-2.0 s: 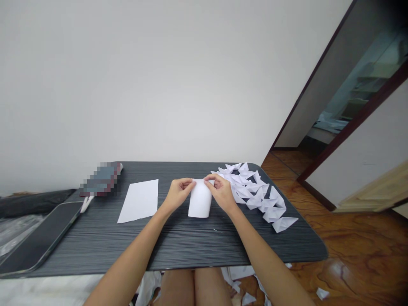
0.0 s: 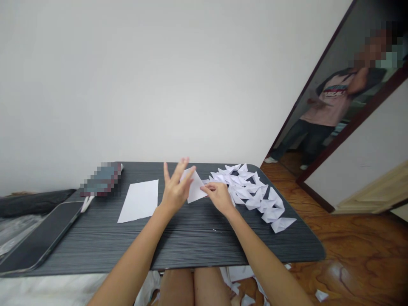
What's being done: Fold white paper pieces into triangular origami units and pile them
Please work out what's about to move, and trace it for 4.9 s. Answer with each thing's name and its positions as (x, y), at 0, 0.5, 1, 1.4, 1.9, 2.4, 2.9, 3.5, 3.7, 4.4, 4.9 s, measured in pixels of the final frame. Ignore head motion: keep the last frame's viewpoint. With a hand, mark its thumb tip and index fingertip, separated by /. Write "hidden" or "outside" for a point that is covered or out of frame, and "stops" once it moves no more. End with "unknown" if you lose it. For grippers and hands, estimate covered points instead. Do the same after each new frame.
white origami paper: (196, 187) (194, 200) (186, 184) (200, 186) (199, 183) (203, 188) (201, 191) (203, 191) (204, 191) stops
left hand: (192, 181)/(196, 171) (194, 183)/(191, 188) (177, 171)/(176, 177) (171, 168)/(172, 176) (191, 180)/(193, 180) (190, 176)/(195, 182) (195, 184)/(199, 179) (199, 185)/(200, 180) stops
right hand: (201, 187)/(200, 192) (200, 190)/(197, 195) (203, 183)/(202, 174) (211, 179)/(209, 187) (207, 180)/(204, 178) (211, 182)/(203, 181) (213, 182)/(205, 173) (207, 183)/(205, 178) (208, 183)/(205, 177) (209, 180)/(206, 180) (208, 182)/(205, 184)

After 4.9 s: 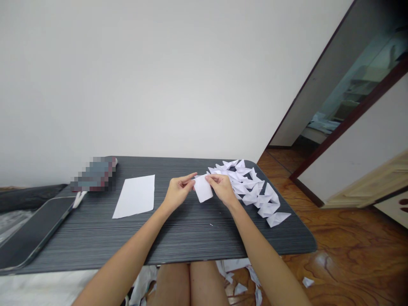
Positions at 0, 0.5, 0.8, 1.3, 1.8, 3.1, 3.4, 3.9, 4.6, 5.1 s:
white origami paper: (203, 189) (193, 194) (192, 189) (195, 184) (200, 186) (204, 181) (206, 182) (206, 183) (205, 181) (204, 179)
left hand: (195, 182)/(197, 174) (190, 179)/(191, 186) (186, 173)/(186, 181) (185, 170)/(189, 174) (192, 179)/(196, 174) (196, 182)/(197, 181) (199, 182)/(199, 183) (202, 185)/(202, 186) (201, 183)/(199, 185) (194, 185)/(200, 178)
right hand: (206, 177)/(203, 179) (195, 186)/(194, 192) (197, 183)/(197, 190) (202, 179)/(199, 186) (206, 176)/(206, 185) (205, 177)/(206, 179) (206, 176)/(207, 179) (206, 177)/(208, 180) (204, 179)/(211, 164) (210, 176)/(206, 176)

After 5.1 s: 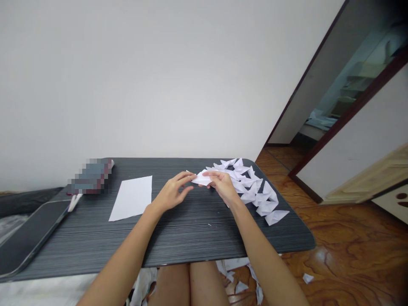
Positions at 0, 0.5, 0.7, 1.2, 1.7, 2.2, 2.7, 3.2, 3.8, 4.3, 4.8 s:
white origami paper: (202, 178) (202, 183) (201, 186) (202, 189) (202, 190) (201, 190) (201, 184) (199, 184) (190, 196) (189, 208) (190, 205)
left hand: (192, 186)/(198, 178) (195, 183)/(194, 191) (192, 177)/(193, 189) (195, 183)/(194, 190) (197, 187)/(197, 190) (196, 185)/(197, 190) (193, 181)/(198, 178) (192, 178)/(192, 177) (192, 182)/(188, 181) (189, 219)/(192, 206) (188, 213)/(189, 209)
right hand: (208, 175)/(204, 175) (200, 183)/(198, 182) (202, 183)/(195, 181) (204, 186)/(197, 187) (204, 186)/(196, 185) (202, 183)/(198, 186) (201, 179)/(200, 178) (198, 181)/(198, 179) (195, 188)/(197, 186) (193, 206)/(189, 204) (192, 216)/(189, 208)

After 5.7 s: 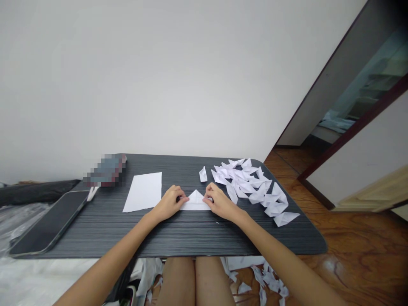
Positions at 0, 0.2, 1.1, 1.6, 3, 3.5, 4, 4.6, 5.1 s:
white origami paper: (195, 201) (195, 201) (196, 200) (196, 199) (195, 199) (197, 191) (203, 180) (210, 176) (208, 171)
left hand: (189, 198)/(185, 203) (188, 198)/(185, 199) (191, 201)/(192, 192) (188, 199)/(188, 202) (186, 205)/(188, 205) (190, 196)/(194, 190) (203, 172)/(202, 182) (186, 165)/(193, 164) (194, 173)/(199, 171)
right hand: (205, 199)/(206, 202) (205, 199)/(203, 197) (203, 202)/(202, 193) (206, 198)/(203, 201) (204, 204)/(202, 206) (206, 192)/(202, 194) (207, 172)/(206, 178) (218, 169)/(219, 176) (220, 165)/(213, 167)

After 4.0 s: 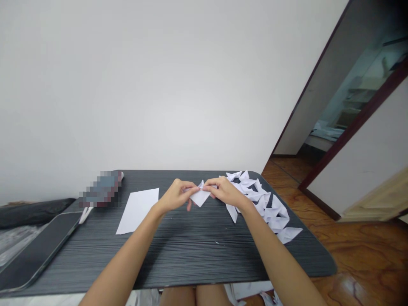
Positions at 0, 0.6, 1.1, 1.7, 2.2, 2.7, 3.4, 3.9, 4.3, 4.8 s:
white origami paper: (200, 196) (207, 192) (205, 187) (202, 180) (203, 183) (206, 182) (204, 189) (204, 196) stops
left hand: (200, 189)/(200, 198) (184, 181)/(190, 180) (191, 190)/(196, 187) (189, 184)/(194, 184) (192, 187)/(194, 184) (192, 188)/(195, 185) (191, 190)/(195, 186) (193, 194)/(197, 190) stops
right hand: (204, 188)/(204, 195) (215, 184)/(217, 192) (217, 181)/(210, 182) (215, 178)/(210, 178) (218, 178)/(210, 180) (218, 179)/(211, 178) (214, 187)/(209, 185) (213, 192)/(206, 191) (214, 190)/(206, 188) (214, 189)/(208, 189)

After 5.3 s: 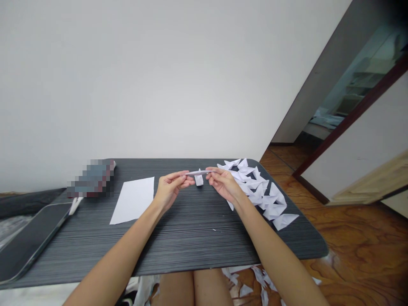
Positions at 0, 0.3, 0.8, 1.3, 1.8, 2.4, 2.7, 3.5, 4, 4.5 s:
white origami paper: (198, 173) (197, 170) (197, 171) (197, 178) (197, 183) (198, 181) (198, 182) (196, 184) (194, 189) (197, 186)
left hand: (186, 177)/(189, 173) (186, 175)/(187, 174) (184, 174)/(186, 174) (191, 182)/(189, 185) (197, 193)/(195, 176) (199, 187)/(195, 176) (196, 184)/(196, 173) (198, 184)/(193, 174) (194, 182)/(193, 176) (200, 187)/(196, 176)
right hand: (211, 174)/(207, 170) (208, 171)/(206, 174) (210, 170)/(215, 175) (206, 176)/(209, 180) (206, 178)/(209, 183) (200, 181)/(196, 181) (203, 178)/(197, 174) (201, 184)/(192, 175) (200, 183)/(195, 188) (201, 180)/(200, 182)

